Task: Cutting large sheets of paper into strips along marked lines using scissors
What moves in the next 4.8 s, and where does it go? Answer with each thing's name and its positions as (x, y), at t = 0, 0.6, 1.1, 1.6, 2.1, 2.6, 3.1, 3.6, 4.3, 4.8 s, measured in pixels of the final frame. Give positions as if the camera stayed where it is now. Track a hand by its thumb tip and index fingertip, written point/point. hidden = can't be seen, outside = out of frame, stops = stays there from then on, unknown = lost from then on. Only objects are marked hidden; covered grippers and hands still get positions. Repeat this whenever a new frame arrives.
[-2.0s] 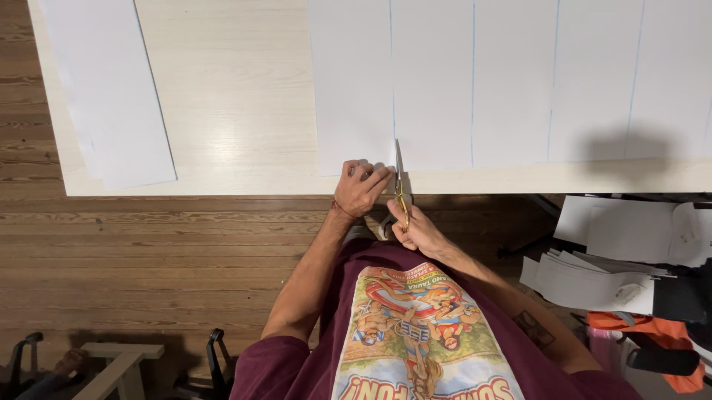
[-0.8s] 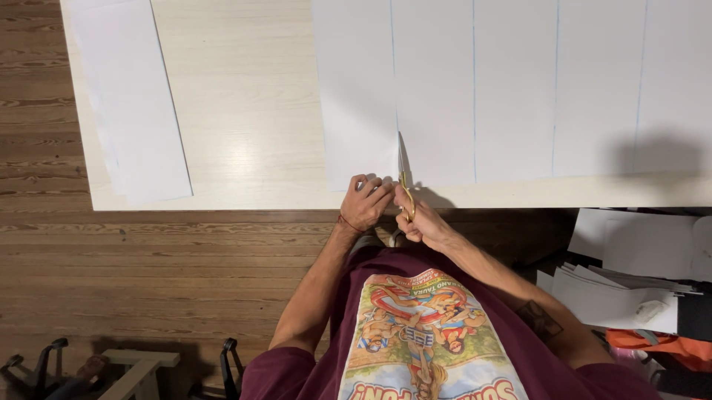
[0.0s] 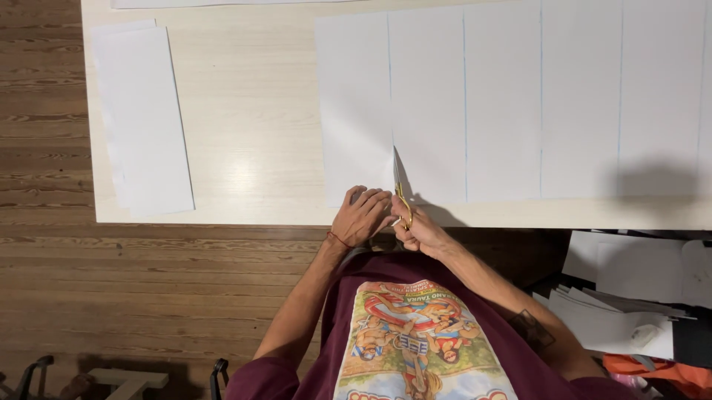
gold-handled scissors: (399, 189) (398, 185) (399, 171) (398, 159) (397, 147) (397, 132) (396, 119) (394, 106) (391, 86) (393, 69)
left hand: (395, 214)/(391, 199) (397, 221)/(395, 204) (400, 225)/(396, 204) stops
right hand: (394, 192)/(397, 220) (390, 190)/(382, 213) (390, 180)/(381, 201) (391, 165)/(383, 186) (392, 153)/(384, 174) (391, 135)/(386, 157) (387, 124)/(385, 144) (385, 108)/(386, 131) (380, 92)/(389, 115) (380, 73)/(388, 98)

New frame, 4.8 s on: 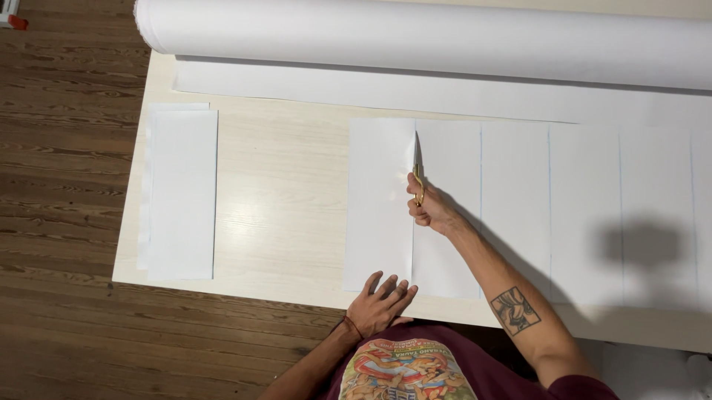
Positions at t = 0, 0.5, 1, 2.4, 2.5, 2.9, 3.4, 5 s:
gold-handled scissors: (418, 170) (419, 154) (417, 147) (433, 209) (428, 209) (356, 196) (320, 242) (351, 367)
white paper strip: hidden hidden (380, 205) (242, 200) (209, 201) (189, 193) (182, 195) (182, 195)
left hand: (415, 319)/(415, 287) (415, 320)/(416, 287) (414, 321)/(416, 287) (205, 242)/(209, 253) (183, 251)/(189, 265) (172, 263)/(159, 262) (267, 344)/(260, 337) outside
right hand: (408, 173)/(411, 192) (408, 156)/(413, 177) (406, 148)/(415, 170) (432, 222)/(434, 239) (424, 221)/(432, 240) (353, 209)/(361, 223) (332, 274)/(336, 263) (367, 387)/(367, 374)

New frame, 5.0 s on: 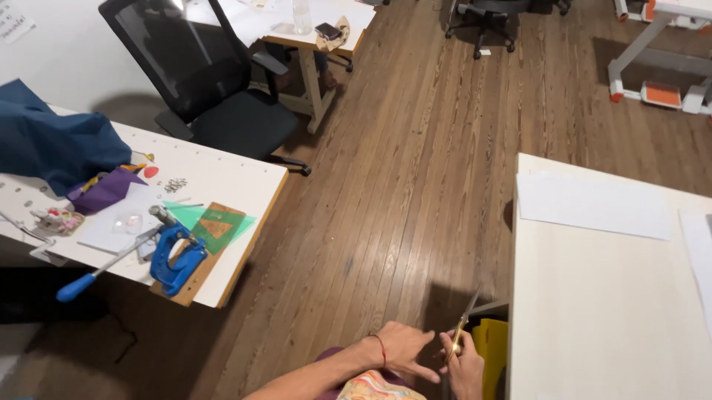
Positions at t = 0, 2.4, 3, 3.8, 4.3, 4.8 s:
gold-handled scissors: (461, 324) (591, 374) (570, 363) (540, 358) outside outside
left hand: (439, 382)/(425, 342) (381, 331)/(389, 321) (294, 378)/(290, 380) (367, 347)/(440, 349) (398, 255)/(474, 248) (432, 280)/(501, 272)
right hand: (442, 336)/(446, 338) (561, 371)/(588, 374) (544, 358)/(547, 365) (534, 391)/(502, 386) outside outside

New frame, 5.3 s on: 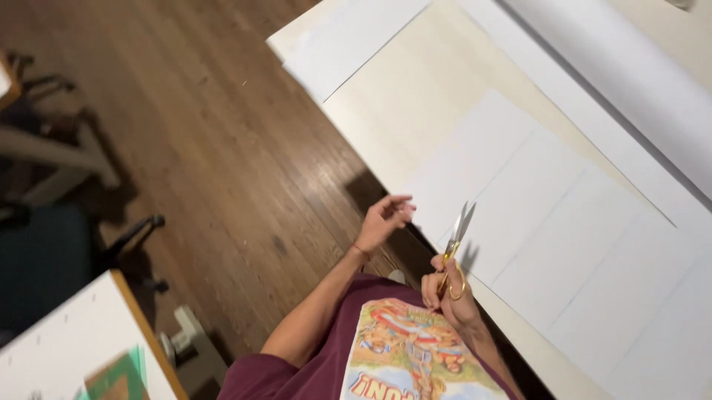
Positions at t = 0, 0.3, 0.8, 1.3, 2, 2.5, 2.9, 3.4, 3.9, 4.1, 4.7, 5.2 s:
gold-handled scissors: (453, 248) (436, 263) (420, 277) (421, 272) (422, 267) (421, 268) (423, 268) (422, 269) (426, 263) (426, 263) (436, 251) (442, 242)
large white sheet with blue lines: (573, 250) (573, 250) (564, 251) (557, 248) (557, 253) (559, 251) (561, 252) (558, 255) (559, 253) (559, 252) (565, 245) (567, 242)
left hand: (411, 214)/(411, 199) (420, 243)/(429, 229) (429, 233)/(428, 233) (439, 243)/(436, 240) (439, 238)/(437, 239) (440, 237)/(439, 238) (439, 237)/(440, 238) (439, 238)/(440, 238) (439, 235)/(440, 236) stops
right hand: (451, 258)/(435, 274) (439, 273)/(414, 280) (415, 282)/(384, 313) (407, 276)/(394, 287) (410, 270)/(386, 298) (409, 274)/(387, 285) (411, 272)/(388, 293) (408, 272)/(393, 283) (417, 267)/(397, 276) (416, 266)/(397, 272) (429, 255)/(410, 262) (436, 244)/(416, 252)

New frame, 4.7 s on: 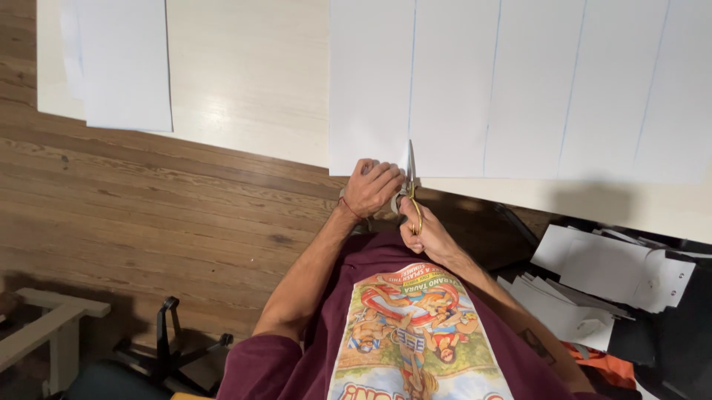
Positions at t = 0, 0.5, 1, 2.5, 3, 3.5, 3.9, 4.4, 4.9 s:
gold-handled scissors: (412, 187) (411, 175) (412, 174) (413, 163) (414, 145) (415, 128) (414, 115) (411, 99) (411, 81)
large white sheet with blue lines: (532, 89) (535, 80) (557, 62) stops
left hand: (403, 181)/(403, 176) (401, 181)/(403, 177) (403, 193)/(407, 181) (406, 200)/(404, 181) (406, 198)/(406, 180) (406, 196)/(408, 179) (405, 198)/(413, 176) (399, 193)/(413, 174) (398, 193)/(411, 176)
right hand: (409, 198)/(397, 214) (407, 185)/(395, 203) (408, 182)/(394, 199) (407, 170)/(391, 184) (409, 150)/(395, 172) (410, 131)/(396, 155) (408, 118)/(397, 141) (405, 101)/(394, 126) (405, 84)/(394, 110)

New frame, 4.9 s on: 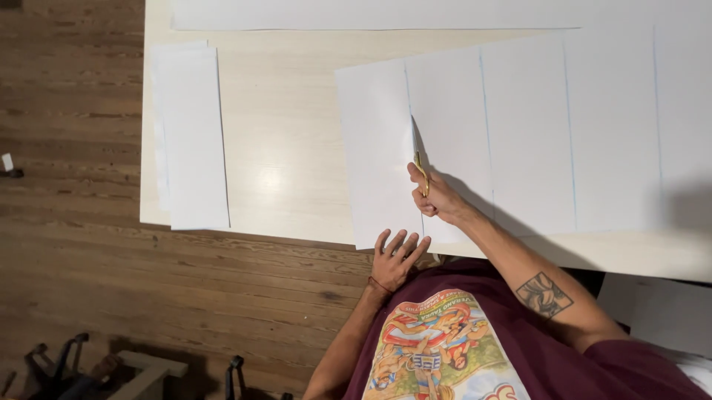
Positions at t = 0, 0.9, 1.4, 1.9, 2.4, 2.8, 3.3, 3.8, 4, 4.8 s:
gold-handled scissors: (418, 158) (416, 132) (414, 118) (414, 100) (412, 88) (411, 83) (458, 189) (494, 278) (482, 287) (459, 269)
large white sheet with blue lines: (528, 138) (528, 138) (528, 138) (528, 138) (528, 138) (528, 138) (528, 138) (582, 156) (548, 183) (531, 193)
white paper strip: hidden hidden hidden hidden (382, 156) (375, 156) (300, 142) (304, 150) stops
left hand: (420, 256)/(430, 240) (422, 255)/(430, 238) (417, 254)/(428, 238) (420, 253)/(429, 238) (418, 251)/(429, 238) (410, 245)/(427, 235) (380, 234)/(360, 202) (462, 238)/(461, 208) (441, 242)/(434, 211) (450, 244)/(450, 243)
right hand: (411, 162)/(409, 181) (407, 133)/(408, 155) (402, 123)/(405, 141) (401, 103)/(403, 122) (398, 89)/(400, 112) (405, 78)/(409, 107) (465, 195)/(453, 214) (493, 296)/(488, 309) (479, 301)/(474, 320) (452, 286)/(445, 290)

